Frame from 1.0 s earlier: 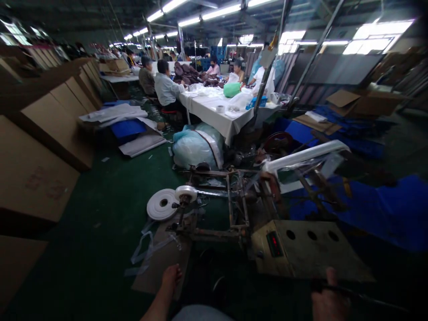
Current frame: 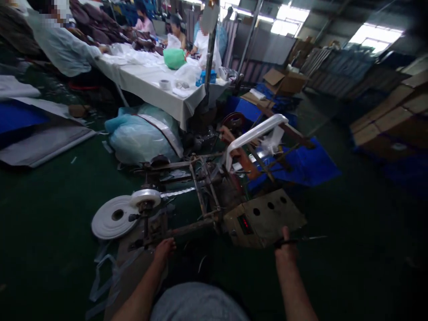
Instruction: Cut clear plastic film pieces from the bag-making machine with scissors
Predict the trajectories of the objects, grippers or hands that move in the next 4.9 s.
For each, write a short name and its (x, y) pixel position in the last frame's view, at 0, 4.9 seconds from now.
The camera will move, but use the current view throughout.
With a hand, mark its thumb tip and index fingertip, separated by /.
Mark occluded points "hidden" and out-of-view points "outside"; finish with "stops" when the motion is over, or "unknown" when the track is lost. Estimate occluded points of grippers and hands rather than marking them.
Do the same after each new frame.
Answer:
left hand: (173, 238)/(173, 241) (232, 234)/(228, 235)

